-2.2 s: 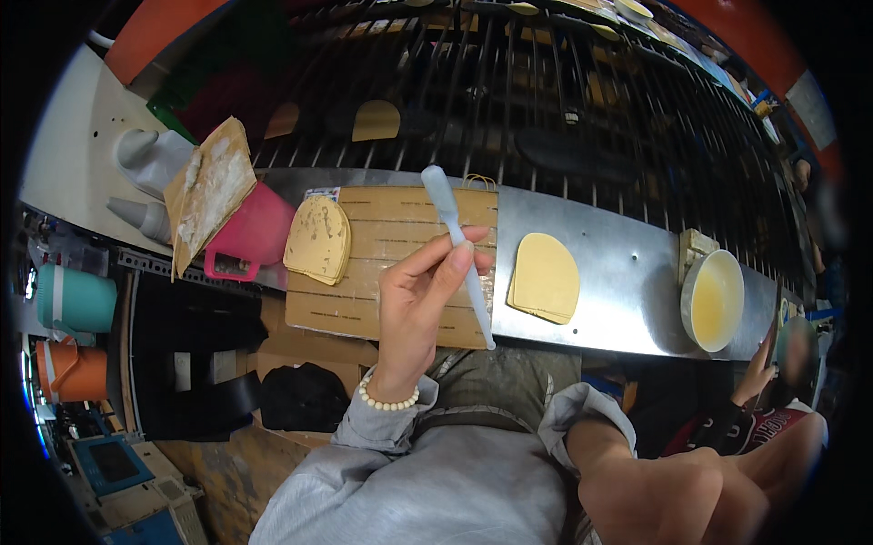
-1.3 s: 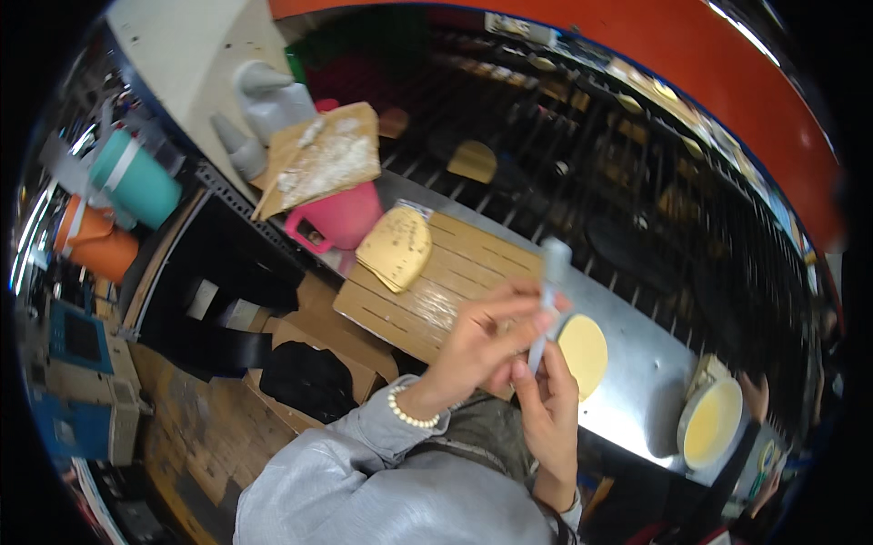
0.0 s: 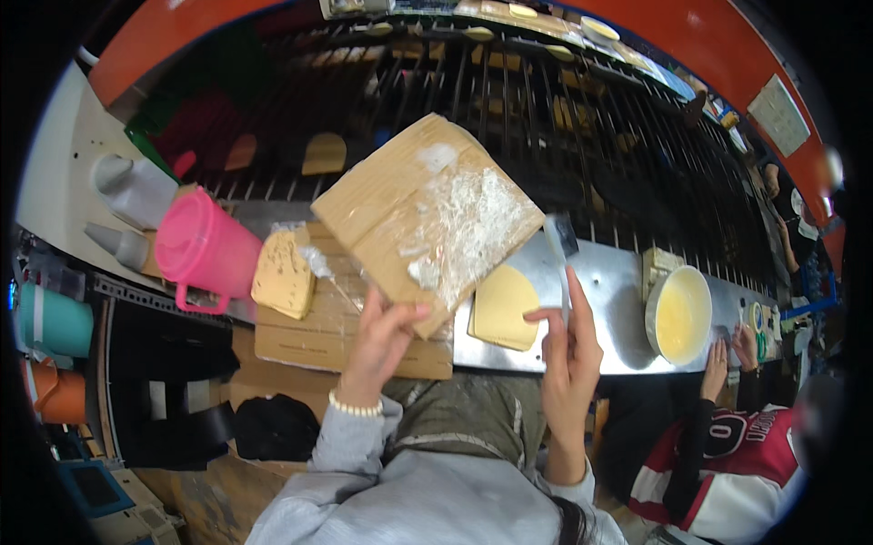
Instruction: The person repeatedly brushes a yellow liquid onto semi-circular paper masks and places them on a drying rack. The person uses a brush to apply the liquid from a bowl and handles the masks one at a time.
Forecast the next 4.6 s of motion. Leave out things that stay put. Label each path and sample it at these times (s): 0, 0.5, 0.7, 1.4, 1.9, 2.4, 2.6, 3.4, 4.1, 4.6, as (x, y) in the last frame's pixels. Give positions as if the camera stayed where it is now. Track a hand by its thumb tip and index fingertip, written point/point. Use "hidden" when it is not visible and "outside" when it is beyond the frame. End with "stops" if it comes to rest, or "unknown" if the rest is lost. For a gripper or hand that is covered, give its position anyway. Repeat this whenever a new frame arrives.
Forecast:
pale blue toothbrush: (565, 279) (486, 276) (484, 289) (610, 272) (457, 313) (548, 266) (524, 283) (575, 292) (475, 316) (536, 294)
glue-stained cardboard sheet: (428, 221) (422, 241) (402, 241) (389, 209) (341, 215) (413, 228) (403, 232) (404, 222) (394, 240) (424, 230)
left hand: (420, 306)/(407, 254) (422, 331)/(420, 284) (421, 330)/(404, 286) (405, 332)/(385, 287) (395, 325)/(368, 290) (422, 353)/(401, 297) (429, 363)/(407, 313) (419, 331)/(390, 279) (434, 329)/(418, 300) (434, 331)/(417, 281)
right hand: (552, 318)/(568, 270) (496, 308)/(496, 268) (480, 325)/(483, 280) (587, 322)/(598, 278) (469, 355)/(472, 311) (545, 305)/(552, 263) (512, 320)/(520, 288) (559, 343)/(570, 293) (482, 374)/(478, 315) (582, 316)/(550, 286)

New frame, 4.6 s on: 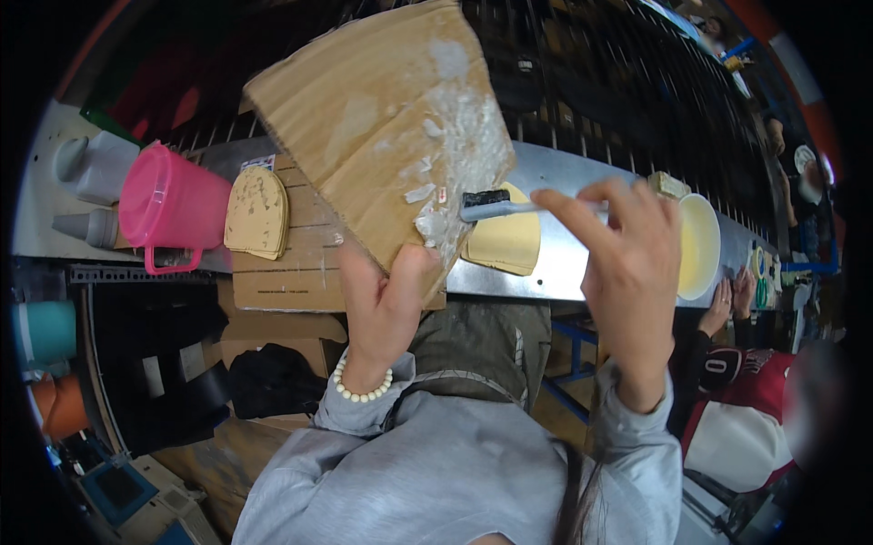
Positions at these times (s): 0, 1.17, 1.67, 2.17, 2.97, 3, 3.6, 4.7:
pale blue toothbrush: (535, 207) (545, 204) (492, 283) (512, 238) (569, 217) (573, 222) (589, 214) (753, 320)
glue-stained cardboard sheet: (396, 140) (387, 145) (375, 142) (380, 143) (139, 212) (145, 202) (142, 185) (142, 185)
left hand: (417, 256)/(393, 201) (383, 250)/(353, 195) (373, 240)/(341, 189) (372, 238)/(333, 185) (131, 256)/(113, 261) (143, 248)/(122, 259) (398, 274)/(370, 255) (225, 186)/(197, 155)
right hand: (590, 234)/(551, 197) (568, 236)/(557, 203) (523, 291)/(520, 256) (512, 263)/(516, 230) (577, 251)/(567, 233) (579, 252)/(568, 234) (592, 254)/(587, 232) (735, 335)/(740, 316)

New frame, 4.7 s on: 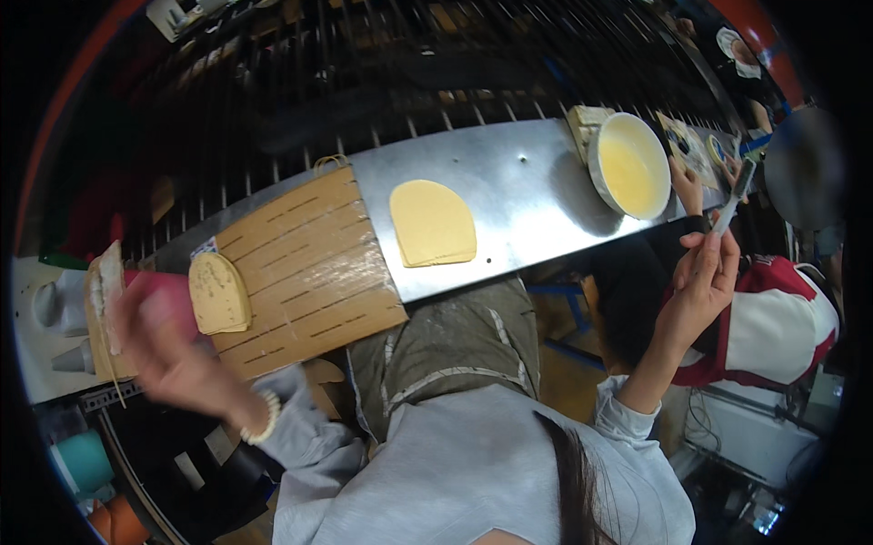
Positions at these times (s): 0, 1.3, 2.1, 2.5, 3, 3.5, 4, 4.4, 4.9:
pale blue toothbrush: (728, 211) (663, 194) (653, 197) (707, 188) (723, 203) (764, 177) (553, 202) (459, 194) (431, 148)
left hand: (161, 298)/(130, 282) (432, 260)/(406, 168) (434, 260)/(399, 173) (416, 232)/(335, 156) (339, 228)/(274, 181) (318, 237)/(262, 194) (417, 278)/(384, 245) (420, 268)/(403, 242) (418, 272)/(404, 252)
right hand: (713, 235)/(712, 212) (678, 223)/(671, 198) (665, 215)/(657, 197) (717, 203)/(714, 194) (721, 219)/(729, 208) (767, 196)/(760, 184) (571, 213)/(564, 194) (477, 200)/(460, 185) (458, 155)/(433, 142)

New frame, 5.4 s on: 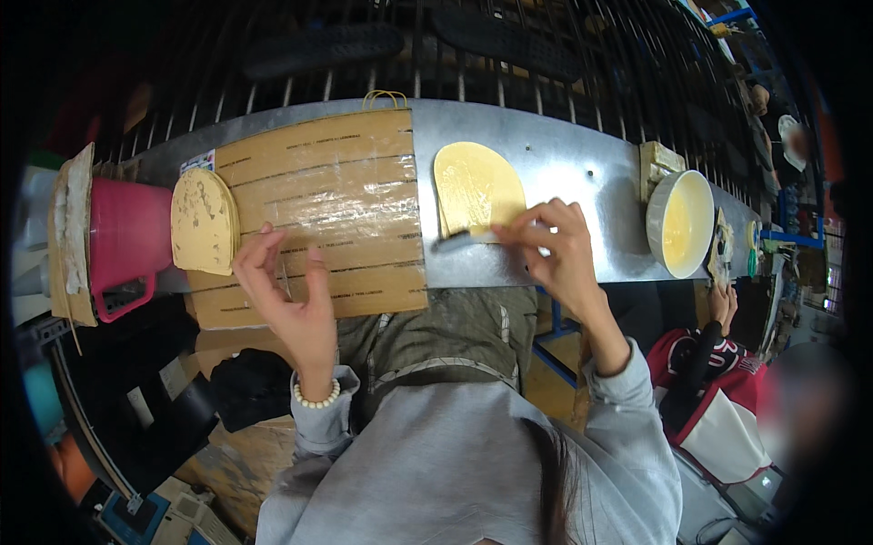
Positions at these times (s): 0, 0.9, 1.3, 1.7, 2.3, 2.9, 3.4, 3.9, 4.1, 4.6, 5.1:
pale blue toothbrush: (488, 237) (549, 244) (539, 259) (551, 255) (554, 219) (559, 266) (541, 206) (525, 188) (550, 161) (537, 207) (542, 241)
left hand: (314, 252)/(280, 229) (467, 258)/(412, 173) (470, 252)/(410, 164) (460, 248)/(402, 162) (476, 247)/(404, 167) (473, 244)/(401, 164) (514, 251)/(450, 176) (508, 249)/(453, 182) (506, 247)/(454, 180) (478, 266)/(434, 166) (475, 263)/(430, 168)
right hand: (518, 239)/(498, 230) (572, 252)/(558, 238) (571, 263)/(555, 254) (568, 259)/(559, 249) (564, 241)/(563, 227) (585, 276)/(573, 263) (556, 220)/(552, 199) (543, 199)/(533, 181) (557, 176)/(555, 158) (557, 211)/(547, 205) (559, 245)/(553, 233)

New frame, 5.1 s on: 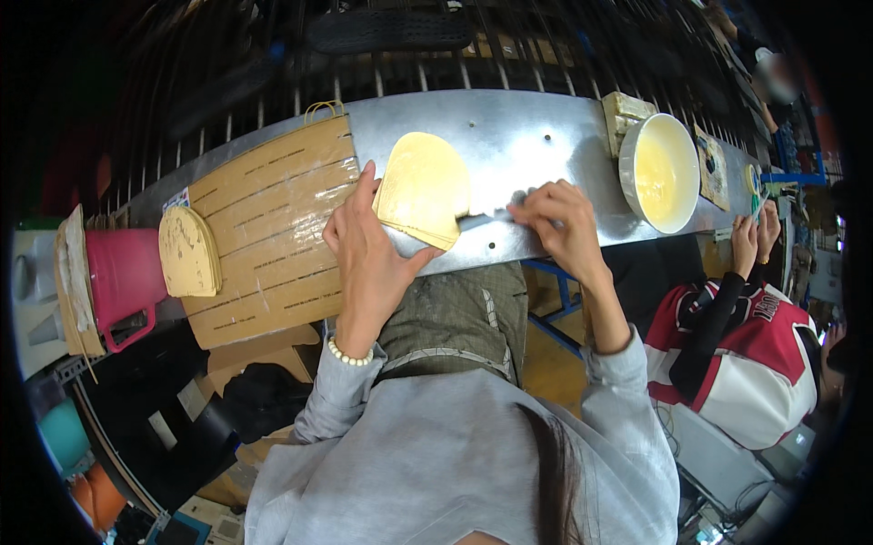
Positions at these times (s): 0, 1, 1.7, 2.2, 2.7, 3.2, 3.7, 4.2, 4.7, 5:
pale blue toothbrush: (505, 215) (478, 139) (486, 137) (488, 136) (489, 139) (487, 141) (479, 142) (470, 127) (397, 119) (385, 119)
yellow semi-circular piece with green-printed underside: (423, 188) (449, 196) (464, 192) (412, 214) (355, 242) (330, 236) (317, 224) (312, 266) (332, 234) (334, 241)
stack of plain yellow semi-circular pieces: (421, 193) (421, 193) (421, 193) (422, 186) (413, 188) (411, 184) (405, 184) (393, 197) stops
left hand: (437, 249)/(367, 166) (440, 233)/(429, 113) (448, 231)/(462, 132) (439, 245)/(364, 145) (406, 257)/(257, 239) (374, 248)/(236, 239) (348, 242)/(211, 237) (309, 308)/(186, 230) (387, 260)/(340, 154) (359, 261)/(359, 160)
right hand: (524, 216)/(514, 205) (463, 167)/(460, 153) (464, 165)/(463, 156) (459, 170)/(466, 158) (463, 171)/(469, 165) (466, 175)/(472, 170) (460, 178)/(469, 172) (434, 159)/(434, 150) (401, 154)/(384, 144) (398, 160)/(378, 147)

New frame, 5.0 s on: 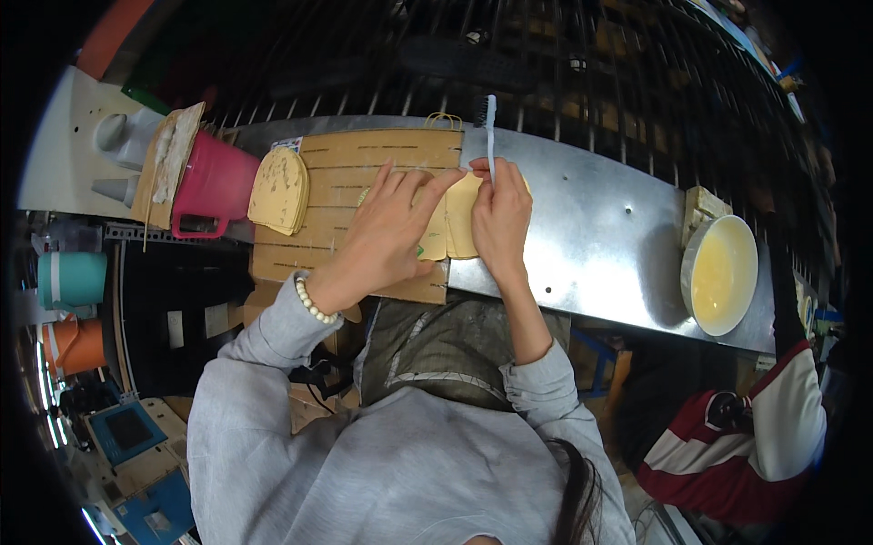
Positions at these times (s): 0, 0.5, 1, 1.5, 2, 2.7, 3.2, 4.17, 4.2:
pale blue toothbrush: (491, 146) (488, 147) (508, 152) (612, 224) (603, 222) (605, 238) (746, 373) (748, 343) (745, 339)
yellow semi-circular piece with green-printed underside: (416, 226) (422, 224) (306, 175) (311, 62) (327, 64) stops
stack of plain yellow semi-circular pieces: (472, 215) (469, 217) (470, 217) (487, 215) (487, 215) (487, 215) (488, 216) (511, 223) (516, 220)
left hand: (427, 257)/(460, 169) (420, 266)/(441, 178) (236, 131)/(316, 113) (273, 56)/(302, 44) (296, 43)/(310, 50) (391, 42)/(463, 79) (472, 271)/(480, 174) (496, 275)/(484, 187) (497, 275)/(484, 186)
right hand: (491, 185)/(478, 168) (491, 186)/(479, 170) (492, 182)/(483, 167) (579, 221)/(572, 213) (578, 231)/(565, 226) (593, 253)/(591, 235) (741, 387)/(748, 376) (747, 372)/(758, 351) (743, 367)/(751, 346)

